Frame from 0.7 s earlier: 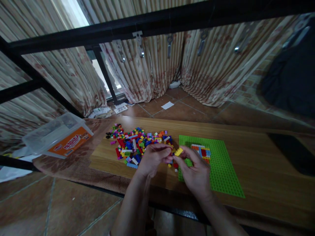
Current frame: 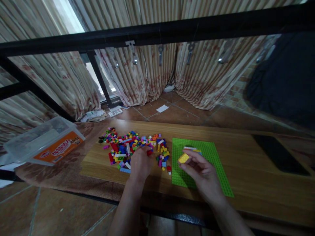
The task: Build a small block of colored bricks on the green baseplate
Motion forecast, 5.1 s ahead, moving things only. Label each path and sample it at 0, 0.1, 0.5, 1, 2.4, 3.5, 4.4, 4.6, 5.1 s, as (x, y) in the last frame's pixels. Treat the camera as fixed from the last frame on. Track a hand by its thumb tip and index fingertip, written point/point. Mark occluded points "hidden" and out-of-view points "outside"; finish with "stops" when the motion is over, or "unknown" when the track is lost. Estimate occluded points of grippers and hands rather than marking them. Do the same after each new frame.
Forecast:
yellow brick: (184, 158) (199, 156) (208, 158) (201, 160) stops
left hand: (150, 155)/(152, 151) (151, 154)/(152, 151) (163, 151)/(165, 149) (186, 161)/(189, 156) (191, 172)/(196, 159) (191, 169)/(195, 159) (152, 143)/(149, 139) (148, 143)/(147, 140) (142, 144)/(141, 140)
right hand: (183, 164)/(184, 152) (195, 161)/(197, 152) (210, 160)/(210, 156) (204, 160)/(203, 157) (202, 160)/(200, 158) (202, 160)/(200, 158) (183, 164)/(178, 163) (175, 163)/(170, 162) (164, 167)/(163, 163)

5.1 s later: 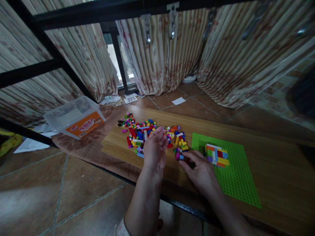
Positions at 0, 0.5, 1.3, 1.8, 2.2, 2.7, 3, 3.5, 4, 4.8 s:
small red brick: (187, 160) (187, 159) (190, 154) (229, 151) (218, 154) (225, 151) stops
left hand: (163, 132)/(162, 128) (156, 131)/(156, 126) (168, 131)/(168, 129) (188, 143)/(191, 145) (180, 135)/(181, 134) (177, 135)/(178, 133) (179, 135)/(180, 134) (181, 135)/(181, 133) stops
right hand: (181, 160)/(180, 155) (191, 156)/(186, 154) (191, 156)/(188, 154) (229, 153)/(227, 150) (221, 157)/(217, 153) (226, 155)/(223, 152) (229, 158)/(226, 156) (230, 157)/(225, 156) (228, 156)/(223, 155) (224, 153)/(224, 153)

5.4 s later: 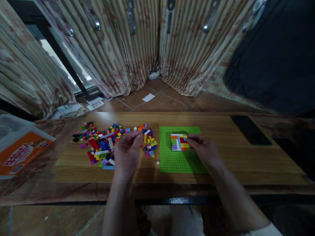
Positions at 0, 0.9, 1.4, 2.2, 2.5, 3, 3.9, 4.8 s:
small light blue brick: (151, 153) (151, 153) (151, 153) (151, 153) (151, 153) (151, 153) (167, 149) (157, 158)
left hand: (144, 135)/(143, 132) (145, 136)/(144, 132) (145, 136)/(145, 133) (137, 134)/(138, 133) (135, 134)/(136, 133) (133, 135)/(134, 133) (137, 135)/(138, 134) (133, 135)/(134, 134)
right hand: (186, 139)/(187, 137) (186, 139)/(186, 138) (186, 139)/(186, 138) (174, 150)/(171, 148) (152, 166)/(152, 160) (150, 157)/(151, 152) (170, 152)/(165, 147) (158, 160)/(155, 157)

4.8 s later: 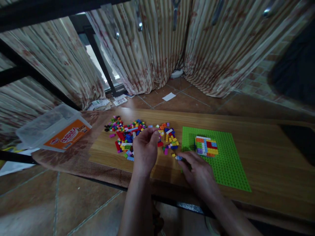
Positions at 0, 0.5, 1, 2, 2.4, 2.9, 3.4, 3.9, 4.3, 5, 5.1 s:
small light blue brick: (179, 158) (171, 149) hidden hidden hidden hidden hidden hidden hidden hidden hidden
long white brick: hidden hidden hidden (128, 130) (189, 152) (225, 170) (215, 155) (210, 153) (209, 152) (217, 154) (217, 154)
left hand: (159, 132)/(160, 130) (115, 136)/(114, 135) (71, 149)/(78, 151) (97, 135)/(99, 137) (180, 144)/(181, 143) (214, 169)/(214, 168) (194, 150)/(193, 147) (200, 148)/(197, 145) (200, 148)/(195, 142) (196, 146)/(198, 148) (196, 149)/(201, 154)
right hand: (180, 161)/(177, 157) (175, 153)/(172, 148) (137, 139)/(136, 133) (139, 135)/(134, 131) (191, 155)/(187, 147) (220, 172)/(213, 172) (219, 158)/(214, 156) (215, 152)/(213, 153) (212, 151)/(212, 152) (239, 143)/(233, 143) (238, 143)/(230, 142)

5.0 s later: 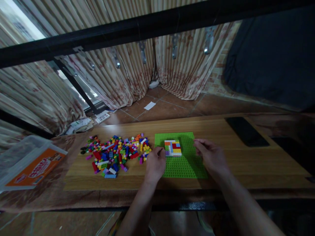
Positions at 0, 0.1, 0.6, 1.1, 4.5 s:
left hand: (165, 151)/(168, 152) (165, 154)/(170, 157) (148, 146)/(151, 146) (167, 148)/(170, 147) (162, 227)/(166, 226)
right hand: (193, 142)/(192, 142) (193, 142)/(191, 141) (170, 158)/(172, 141) (172, 161)/(172, 143) unknown

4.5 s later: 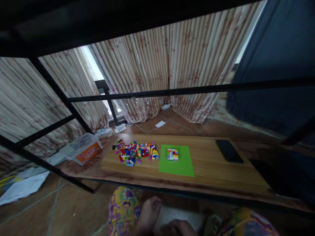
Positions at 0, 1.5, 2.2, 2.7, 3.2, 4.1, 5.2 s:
left hand: (160, 204)/(163, 205) (160, 160)/(162, 155) (143, 161)/(144, 157) (134, 165)/(125, 157) (136, 165)/(127, 157) (137, 165)/(131, 157) (134, 154)/(133, 152)

